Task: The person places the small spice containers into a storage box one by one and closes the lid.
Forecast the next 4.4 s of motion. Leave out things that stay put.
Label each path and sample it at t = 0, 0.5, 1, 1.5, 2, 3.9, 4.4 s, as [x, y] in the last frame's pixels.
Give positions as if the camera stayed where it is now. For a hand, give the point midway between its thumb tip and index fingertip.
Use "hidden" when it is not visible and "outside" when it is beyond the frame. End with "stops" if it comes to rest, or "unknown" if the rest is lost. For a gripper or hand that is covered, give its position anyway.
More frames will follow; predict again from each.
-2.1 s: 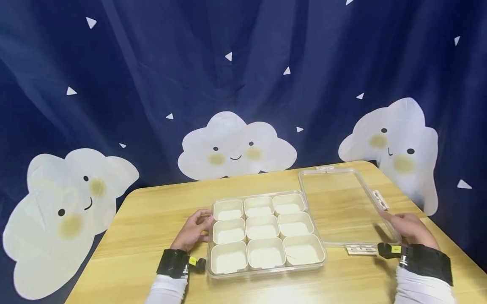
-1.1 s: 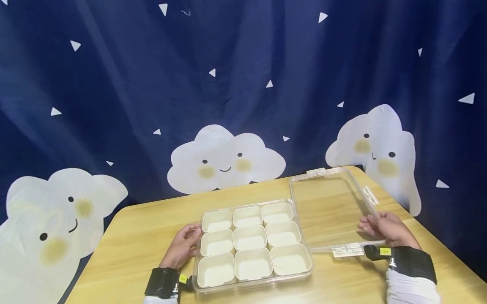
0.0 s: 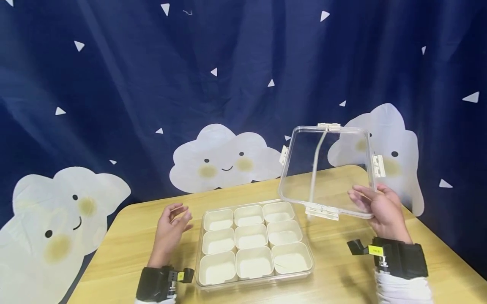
clear lid with white latches: [329, 171] [304, 164] [298, 181] [272, 200] [262, 208] stops
left hand: [184, 209] [201, 211] [246, 235] [239, 228] [200, 217] [190, 209] [198, 208]
right hand: [365, 186] [336, 184] [305, 211] [276, 242] [328, 218] [305, 199] [310, 183]

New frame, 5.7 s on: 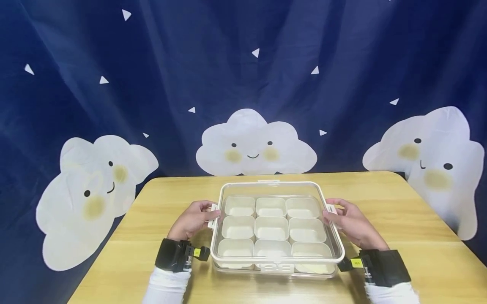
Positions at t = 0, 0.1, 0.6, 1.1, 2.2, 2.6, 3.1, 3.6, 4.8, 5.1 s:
clear storage box with nine cups: [272, 235] [272, 235] [272, 235] [272, 235] [281, 231] stops
left hand: [218, 211] [218, 212] [218, 215] [215, 216] [222, 215] [222, 218] [224, 222] stops
right hand: [324, 207] [323, 209] [322, 214] [325, 216] [332, 215] [332, 215] [331, 213] [332, 219] [329, 221] [325, 219]

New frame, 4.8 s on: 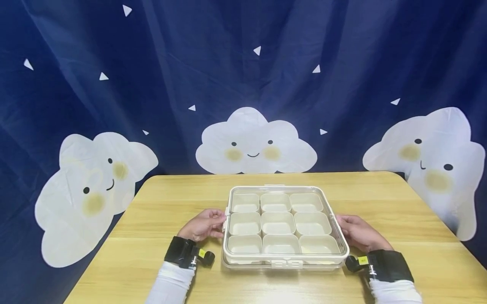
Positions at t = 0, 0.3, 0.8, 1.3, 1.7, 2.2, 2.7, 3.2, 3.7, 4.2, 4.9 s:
right hand: [329, 220] [325, 218] [325, 221] [332, 213] [299, 246] [291, 255] [287, 274] [281, 272] [281, 269] [285, 264] [282, 266]

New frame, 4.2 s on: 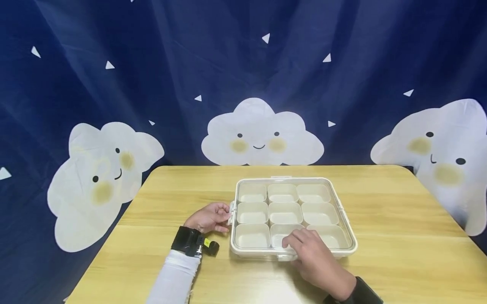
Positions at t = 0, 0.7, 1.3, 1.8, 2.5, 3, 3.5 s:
left hand: [229, 216] [236, 215] [235, 214] [236, 209] [235, 207] stops
right hand: [291, 255] [287, 257] [307, 224] [333, 210] [332, 215] [289, 189] [279, 190]

